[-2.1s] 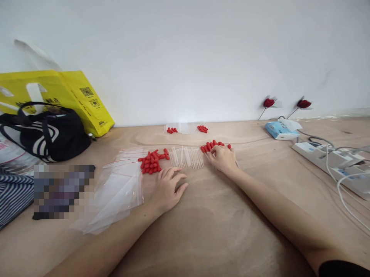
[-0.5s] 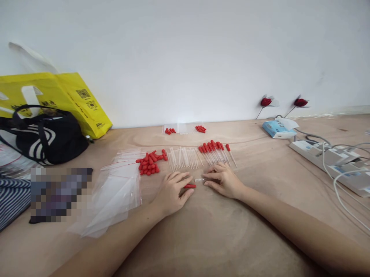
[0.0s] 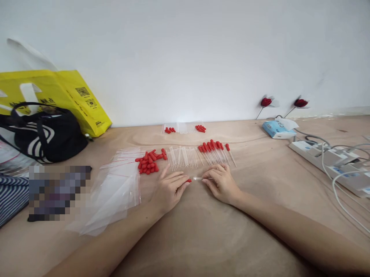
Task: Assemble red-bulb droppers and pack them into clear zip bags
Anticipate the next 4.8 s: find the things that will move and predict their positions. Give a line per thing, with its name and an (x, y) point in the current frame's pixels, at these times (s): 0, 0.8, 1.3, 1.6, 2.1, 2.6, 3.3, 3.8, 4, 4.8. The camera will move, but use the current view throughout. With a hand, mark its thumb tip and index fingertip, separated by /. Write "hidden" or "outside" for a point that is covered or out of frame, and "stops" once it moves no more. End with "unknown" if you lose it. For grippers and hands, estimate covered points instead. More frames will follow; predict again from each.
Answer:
red rubber bulb: (188, 181) (185, 186) (186, 187) (185, 187) (183, 191) (184, 187) (201, 147) hidden hidden hidden
clear glass dropper tube: (200, 179) (197, 186) (197, 185) (197, 187) (197, 189) (196, 185) (204, 156) hidden hidden hidden
left hand: (189, 183)/(193, 181) (187, 186)/(189, 189) (186, 186)/(190, 190) (188, 187)/(189, 191) (189, 190)/(190, 192) (188, 187)/(189, 187) (183, 182)/(184, 176) (166, 157)/(165, 156) (165, 147)/(162, 152) (178, 174)/(178, 172)
right hand: (205, 180)/(204, 181) (201, 188)/(197, 189) (205, 184)/(196, 186) (203, 186)/(198, 186) (199, 189)/(198, 191) (196, 187)/(196, 188) (205, 152)/(206, 152) (200, 155)/(201, 157) (200, 155)/(201, 156) (203, 183)/(207, 181)

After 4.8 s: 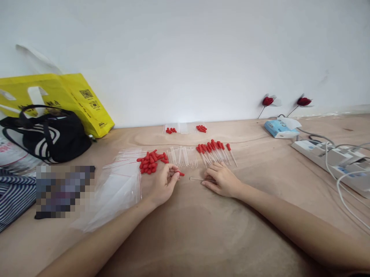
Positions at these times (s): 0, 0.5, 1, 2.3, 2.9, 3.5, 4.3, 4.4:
red rubber bulb: (180, 174) (180, 179) (183, 180) (182, 185) (183, 189) hidden hidden hidden
clear glass dropper tube: (198, 179) (197, 180) (196, 180) (194, 185) (196, 188) (210, 154) hidden hidden
left hand: (178, 173)/(179, 172) (183, 183)/(184, 176) (183, 182)/(187, 181) (186, 185)/(188, 185) (188, 189)/(190, 190) (183, 182)/(185, 174) (183, 182)/(184, 180) (183, 182)/(184, 181)
right hand: (203, 183)/(208, 180) (201, 183)/(205, 183) (201, 179)/(202, 181) (200, 187)/(197, 188) (198, 189)/(196, 189) (211, 154)/(210, 155) (203, 152)/(207, 155) (200, 153)/(204, 156)

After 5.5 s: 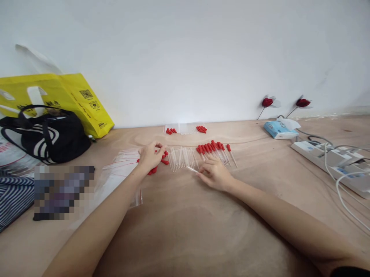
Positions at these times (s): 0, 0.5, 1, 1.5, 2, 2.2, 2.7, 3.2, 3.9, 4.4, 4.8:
clear glass dropper tube: (195, 171) (200, 187) (199, 184) (197, 185) (196, 187) (198, 187) (197, 189) (197, 188) hidden hidden hidden
right hand: (198, 173)/(202, 175) (205, 188)/(203, 183) (204, 185)/(203, 185) (203, 187)/(199, 186) (205, 189)/(198, 188) (206, 188)/(198, 190) (201, 188)/(199, 190) (198, 188)/(197, 189) (223, 150)/(223, 151) (203, 154)/(204, 157) (200, 158)/(200, 157)

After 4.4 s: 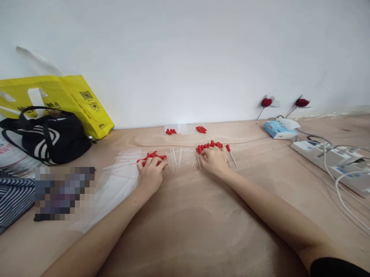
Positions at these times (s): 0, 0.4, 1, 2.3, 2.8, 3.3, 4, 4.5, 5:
red rubber bulb: hidden hidden (185, 182) (186, 180) (186, 187) (186, 185) (196, 149) stops
clear glass dropper tube: hidden hidden (200, 177) (196, 181) (197, 187) (196, 185) (199, 157) hidden hidden
red rubber bulb: hidden hidden hidden hidden hidden hidden hidden (154, 163) (165, 170)
left hand: (159, 167)/(167, 166) (160, 166)/(165, 165) (178, 183)/(187, 186) (186, 182)/(191, 182) (189, 187)/(192, 189) (189, 187)/(192, 188) (166, 168)/(160, 161) (162, 164)/(157, 161) (167, 164)/(166, 167)
right hand: (203, 154)/(204, 157) (200, 158)/(199, 157) (206, 177)/(208, 178) (201, 185)/(197, 185) (201, 187)/(197, 188) (197, 187)/(194, 186) (202, 158)/(201, 157) (197, 157)/(198, 160) (195, 157)/(197, 158)

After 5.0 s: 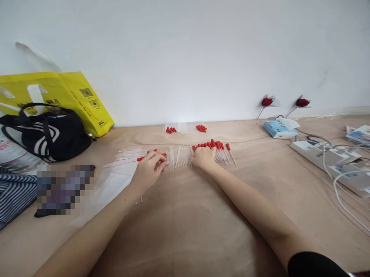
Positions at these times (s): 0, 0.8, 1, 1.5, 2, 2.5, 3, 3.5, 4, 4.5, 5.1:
red rubber bulb: (165, 168) (184, 181) (186, 181) (183, 180) (184, 184) (184, 190) (184, 185) (195, 148) hidden hidden hidden
clear glass dropper tube: hidden (198, 181) (198, 181) (196, 180) (196, 183) (197, 187) (196, 184) (199, 156) hidden hidden hidden
red rubber bulb: hidden (165, 165) (165, 165) (165, 165) (165, 165) (165, 165) (165, 165) (165, 165) (167, 165) (167, 165) (185, 180)
left hand: (167, 162)/(166, 165) (184, 183)/(187, 178) (185, 182)/(188, 181) (186, 180)/(187, 181) (187, 184)/(188, 186) (189, 189)/(190, 191) (189, 185)/(189, 187) (169, 170)/(164, 160) (166, 168)/(168, 165) (166, 169)/(170, 164) (180, 183)/(184, 180)
right hand: (195, 155)/(197, 157) (203, 182)/(200, 179) (202, 180)/(202, 180) (201, 183)/(199, 183) (206, 182)/(198, 183) (200, 187)/(198, 188) (197, 186)/(195, 189) (201, 154)/(200, 154) (196, 153)/(200, 152) (195, 156)/(197, 157) (199, 166)/(202, 166)

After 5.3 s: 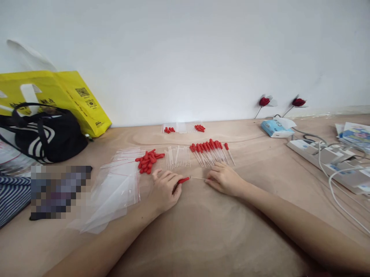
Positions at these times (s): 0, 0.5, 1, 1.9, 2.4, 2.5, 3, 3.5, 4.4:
red rubber bulb: (184, 180) (187, 182) (186, 180) (186, 189) (187, 188) (187, 186) hidden hidden hidden
clear glass dropper tube: (200, 178) (199, 181) (197, 180) (196, 188) (196, 188) (196, 186) (206, 154) hidden hidden
left hand: (179, 183)/(186, 181) (187, 182)/(190, 182) (186, 181)/(190, 180) (189, 188)/(191, 191) (190, 188)/(192, 191) (189, 186)/(191, 188) (176, 177)/(176, 165) (167, 169)/(165, 164) (161, 161)/(163, 162)
right hand: (206, 180)/(209, 181) (203, 180)/(203, 181) (202, 182)/(200, 182) (199, 188)/(197, 189) (197, 188)/(196, 190) (196, 188)/(196, 189) (207, 150)/(208, 155) (198, 151)/(202, 153) (196, 160)/(197, 160)

